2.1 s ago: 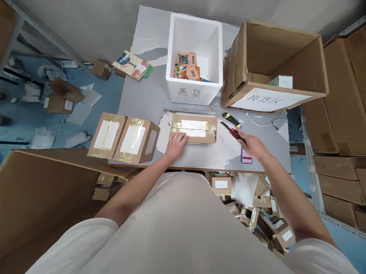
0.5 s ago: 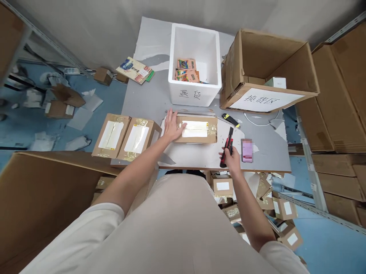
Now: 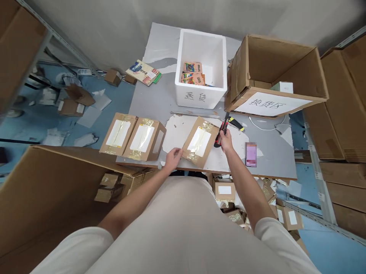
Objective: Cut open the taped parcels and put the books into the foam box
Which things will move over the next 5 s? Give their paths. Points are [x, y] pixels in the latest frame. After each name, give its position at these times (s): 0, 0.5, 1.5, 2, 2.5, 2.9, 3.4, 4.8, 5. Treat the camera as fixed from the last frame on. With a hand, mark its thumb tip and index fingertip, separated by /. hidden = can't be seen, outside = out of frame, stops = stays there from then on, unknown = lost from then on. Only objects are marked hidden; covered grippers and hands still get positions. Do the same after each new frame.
red and black utility knife: [222, 130] [220, 158] [231, 145] [223, 151] [218, 147] [219, 153] [220, 157] [226, 157] [226, 157]
left hand: [182, 149]/[182, 151] [192, 135]/[190, 127] [188, 152]/[186, 131] [194, 157]/[188, 132] [196, 158]/[188, 132] [196, 157]/[187, 132] [196, 155]/[187, 132] [197, 161]/[196, 147] [196, 162]/[195, 147]
right hand: [221, 130]/[222, 131] [218, 155]/[218, 155] [226, 145]/[230, 138] [224, 159]/[225, 146] [223, 161]/[222, 145] [222, 163]/[222, 150] [222, 167]/[222, 154] [222, 143]/[224, 131] [213, 139]/[208, 129]

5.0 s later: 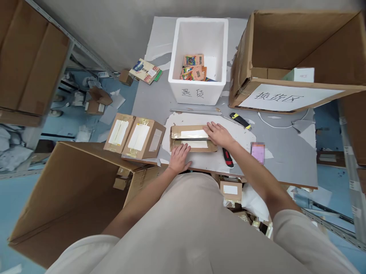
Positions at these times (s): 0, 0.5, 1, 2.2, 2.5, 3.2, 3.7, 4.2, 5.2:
taped cardboard parcel with white label: [193, 138] [195, 134] [195, 134] [192, 141] [193, 142] [192, 139] [179, 168] stops
white and pink book with fruit cover: hidden hidden hidden hidden hidden hidden [184, 138] [176, 126] [204, 131]
white foam wrapping sheet: hidden [192, 138] [192, 138] [192, 138] [190, 143] [186, 139] [177, 144] [159, 127] [146, 128]
left hand: [192, 161]/[191, 146] [192, 164]/[191, 147] [181, 156]/[177, 127] [184, 148]/[181, 135] [182, 148]/[179, 137] [178, 147]/[173, 127] [179, 132]/[176, 111] [161, 130]/[166, 127] [171, 147]/[168, 130]
right hand: [209, 138]/[204, 127] [209, 118]/[213, 113] [205, 150]/[203, 139] [220, 138]/[218, 131] [209, 143]/[205, 135] [209, 135]/[205, 136] [199, 122]/[205, 123] [193, 132]/[191, 122] [219, 136]/[218, 129]

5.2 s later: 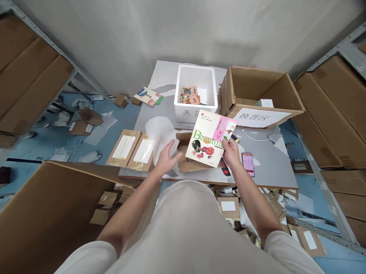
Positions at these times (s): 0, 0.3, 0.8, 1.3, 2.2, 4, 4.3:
white and pink book with fruit cover: [210, 139] [208, 139] [211, 143] [211, 144] [197, 141] [194, 101] [194, 101]
left hand: [182, 155]/[176, 141] [185, 152]/[188, 149] [195, 158]/[203, 157] [192, 159]/[192, 153] [176, 153]/[190, 151] [170, 161]/[169, 148] [176, 155]/[175, 152]
right hand: [223, 140]/[219, 137] [233, 125]/[228, 126] [225, 127]/[219, 116] [226, 119]/[224, 116] [215, 126]/[213, 125] [212, 106]/[217, 98] [224, 149]/[227, 143]

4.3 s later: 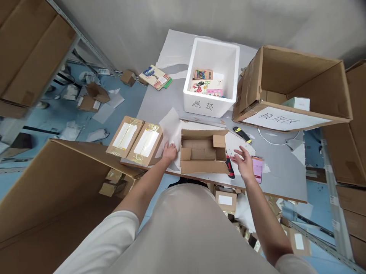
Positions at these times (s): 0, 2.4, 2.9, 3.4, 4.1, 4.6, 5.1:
white foam wrapping sheet: [170, 135] [249, 222] [244, 220] hidden hidden hidden hidden
left hand: [180, 150]/[180, 146] [247, 234]/[251, 229] [265, 237]/[257, 237] [224, 163]/[221, 158] [209, 166]/[209, 155] [238, 198]/[233, 197] [215, 165]/[209, 164]

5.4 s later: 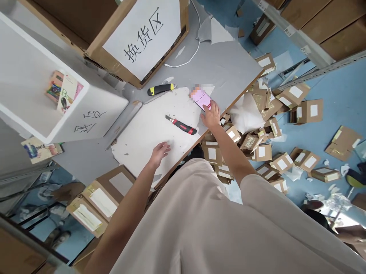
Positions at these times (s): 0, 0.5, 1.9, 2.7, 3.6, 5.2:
red and black utility knife: [182, 126] [179, 125] [128, 177] stops
taped cardboard parcel with white label: [110, 195] [110, 195] [146, 156] [147, 156] [148, 159] [147, 154]
left hand: [168, 143]/[168, 145] [154, 155]/[154, 153] [148, 180]/[134, 170] [139, 176]/[142, 171] [135, 175]/[137, 171] [131, 172]/[136, 164]
right hand: [202, 115]/[203, 106] [184, 126]/[181, 121] [171, 161]/[171, 147] [162, 149]/[165, 143] [158, 145]/[161, 140] unknown

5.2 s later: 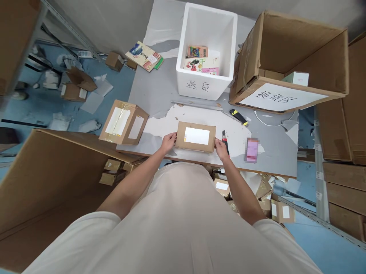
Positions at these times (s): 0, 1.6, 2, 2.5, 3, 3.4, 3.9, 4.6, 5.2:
red and black utility knife: [225, 142] hidden [187, 135] [188, 133] [190, 134] [227, 140] [239, 145] [244, 140] [241, 140]
left hand: [176, 134]/[180, 133] [187, 146]/[192, 142] [188, 145]/[192, 141] [188, 144]/[193, 140] [188, 144]/[193, 140] [187, 143]/[192, 140] [190, 146]/[194, 139] [199, 147]/[197, 123] [197, 145]/[194, 122]

